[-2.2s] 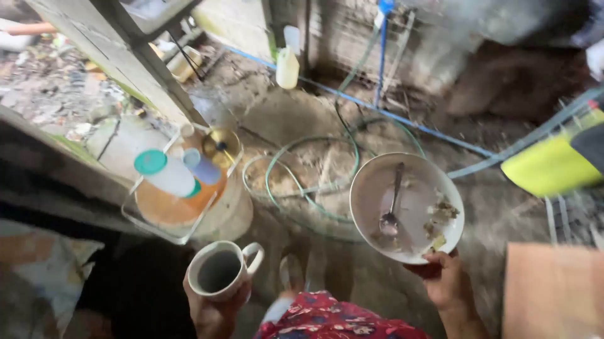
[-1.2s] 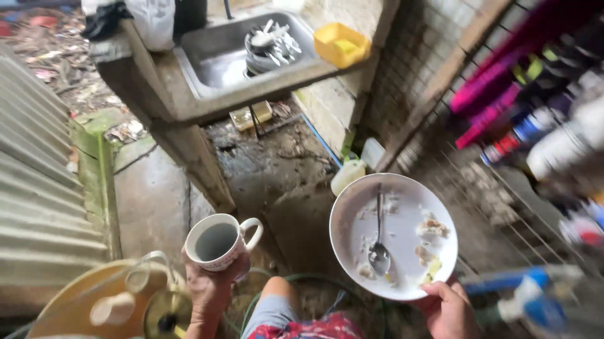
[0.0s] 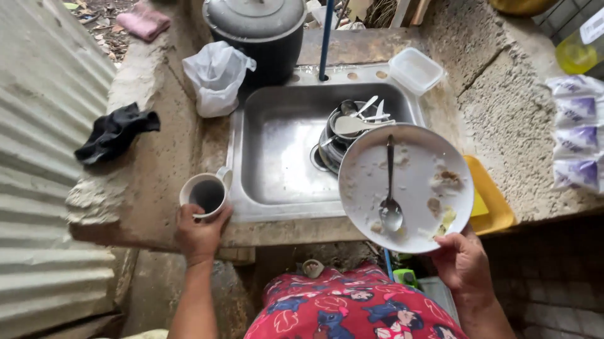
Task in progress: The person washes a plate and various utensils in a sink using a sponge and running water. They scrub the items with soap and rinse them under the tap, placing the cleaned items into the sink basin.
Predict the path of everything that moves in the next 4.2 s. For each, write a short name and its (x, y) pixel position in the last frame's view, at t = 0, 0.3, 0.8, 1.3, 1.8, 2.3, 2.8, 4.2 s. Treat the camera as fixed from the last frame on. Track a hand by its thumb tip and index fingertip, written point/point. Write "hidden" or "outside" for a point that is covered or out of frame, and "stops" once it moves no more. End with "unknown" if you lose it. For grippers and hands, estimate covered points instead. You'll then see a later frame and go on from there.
white plate: (406, 187) (420, 135) (363, 117) (331, 129) (329, 131) (336, 88) (351, 48) (347, 72)
white mug: (205, 196) (272, 173) (291, 167) (294, 166) (298, 166) stops
metal spoon: (391, 188) (404, 137) (354, 118) (329, 120) (328, 95) (351, 99) (364, 59) (360, 73)
left hand: (228, 209)/(202, 215) (285, 192)/(264, 187) (305, 176)/(278, 162) (287, 129)/(298, 129) (285, 125)/(296, 129) (291, 82)/(295, 90) (305, 39)/(312, 49) (304, 66)/(307, 70)
right hand: (440, 240)/(447, 205) (450, 179)/(460, 146) (405, 140)/(401, 124) (337, 128)/(331, 127) (338, 100)/(334, 102) outside outside (328, 37)/(323, 33)

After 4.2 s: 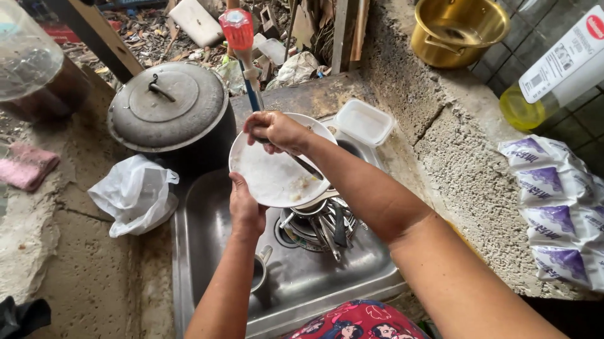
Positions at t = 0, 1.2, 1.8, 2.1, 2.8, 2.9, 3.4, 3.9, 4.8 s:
white plate: (283, 161) (273, 160) (294, 163) (285, 168) (324, 65) (324, 41) (314, 145) (267, 162) (286, 174)
left hand: (229, 173)/(238, 166) (220, 179)/(228, 168) (235, 177)/(250, 165) (233, 182)/(241, 172) (293, 87)/(297, 86) (299, 68)/(304, 62) (278, 154)/(270, 159) (218, 171)/(217, 161) (236, 181)/(240, 169)
right hand: (251, 130)/(243, 129) (321, 192)/(324, 188) (245, 181)/(245, 175) (275, 212)/(279, 191) (357, 25)/(356, 39) outside/(353, 9) (350, 130)/(341, 121) (291, 197)/(291, 195) (297, 146)/(297, 151)

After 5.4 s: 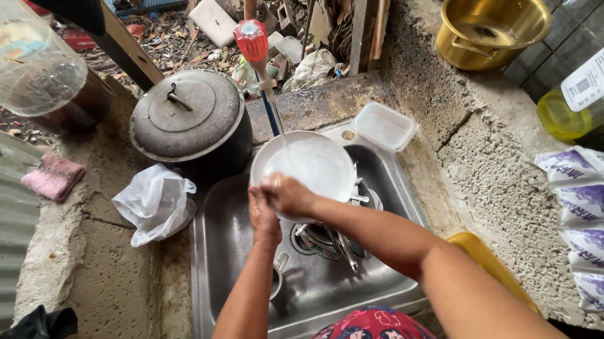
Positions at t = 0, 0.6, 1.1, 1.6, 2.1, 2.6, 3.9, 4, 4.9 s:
white plate: (303, 174) (310, 190) (340, 123) (301, 181) (281, 206) (286, 190) (311, 178) (308, 176) (299, 181)
left hand: (250, 188)/(252, 176) (268, 194)/(250, 178) (289, 165)/(284, 150) (340, 198)/(347, 175) (311, 165)/(305, 164) (319, 161)/(308, 146) (316, 217)/(315, 217) (302, 208)/(303, 210) (317, 224)/(314, 223)
right hand: (264, 199)/(263, 195) (345, 169)/(341, 174) (379, 109)/(376, 101) (345, 154)/(337, 152) (316, 177)/(309, 168) (327, 168)/(324, 155) (344, 167)/(346, 149) (343, 169)/(346, 150) (336, 177)/(335, 157)

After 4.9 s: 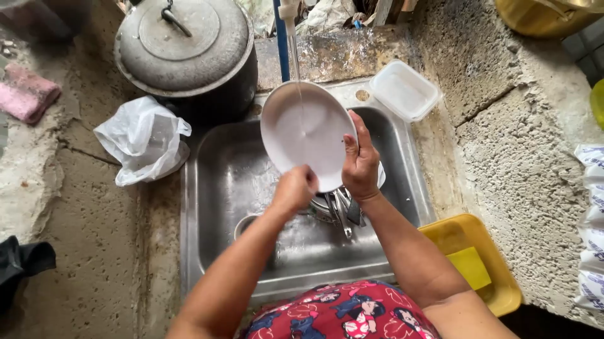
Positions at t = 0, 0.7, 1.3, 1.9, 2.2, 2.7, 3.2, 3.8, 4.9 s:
white plate: (309, 136) (301, 155) (298, 164) (291, 161) (308, 157) (317, 146) (329, 135) (308, 128) (298, 141)
left hand: (317, 184)/(314, 182) (328, 157)/(328, 157) (327, 166)/(316, 147) (299, 110)/(297, 111) (285, 118)/(282, 121) (291, 132)/(290, 133) (293, 159)/(290, 146) (257, 132)/(270, 138) (267, 143)/(259, 141)
right hand: (350, 136)/(353, 114) (349, 139)/(346, 127) (342, 142)/(337, 129) (339, 140)/(333, 129) (350, 141)/(347, 125) (359, 134)/(358, 115) (377, 129)/(375, 122) (276, 163)/(265, 149) outside

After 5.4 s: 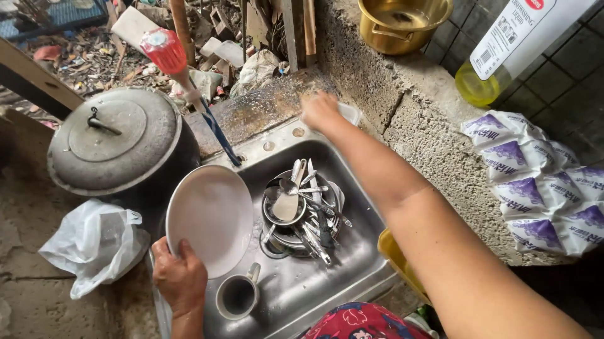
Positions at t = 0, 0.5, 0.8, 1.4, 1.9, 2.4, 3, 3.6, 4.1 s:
white plate: (210, 221) (232, 222) (230, 216) (241, 213) (280, 216) (251, 219) (301, 233) (314, 234) (246, 215)
clear plastic container: (345, 114) (366, 148) (369, 153) stops
yellow rectangular sponge: (440, 253) (440, 253) (441, 258) (409, 247) (257, 208) (271, 228) hidden hidden (256, 251)
left hand: (183, 244)/(171, 240) (207, 243)/(193, 242) (206, 239)/(194, 235) (218, 263)/(216, 234) (244, 214)/(234, 195) (204, 225)/(199, 208) (267, 232)/(271, 214) (278, 235)/(282, 217) (197, 223)/(194, 212)
right hand: (310, 116)/(302, 99) (359, 184)/(368, 157) (432, 276)/(407, 236) (387, 229)/(401, 215) (251, 221)/(249, 212) (268, 231)/(277, 234) (235, 203)/(246, 209) (241, 210)/(254, 213) (258, 257)/(244, 246)

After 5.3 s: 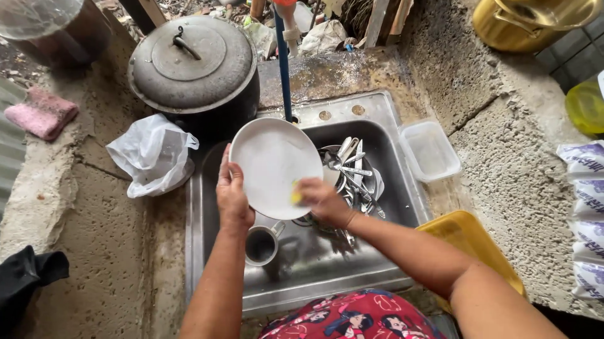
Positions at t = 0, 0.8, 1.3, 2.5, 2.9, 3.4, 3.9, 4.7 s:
white plate: (276, 169) (305, 181) (310, 170) (323, 169) (311, 185) (281, 169) (284, 176) (303, 185)
yellow rectangular sponge: (297, 193) (301, 148) (338, 136) (331, 121) (301, 129) (292, 173) (328, 143) (296, 134)
left hand: (231, 161)/(228, 146) (266, 164)/(262, 150) (293, 195)/(276, 171) (330, 201)/(321, 206) (317, 199)/(311, 203) (269, 159)/(271, 169) (228, 177)/(240, 176) (277, 200)/(265, 167)
right hand: (299, 200)/(295, 199) (299, 150)/(300, 148) (330, 169)/(318, 141) (298, 134)/(299, 138) (294, 133)/(298, 144) (290, 170)/(292, 152) (326, 126)/(320, 147) (297, 141)/(287, 129)

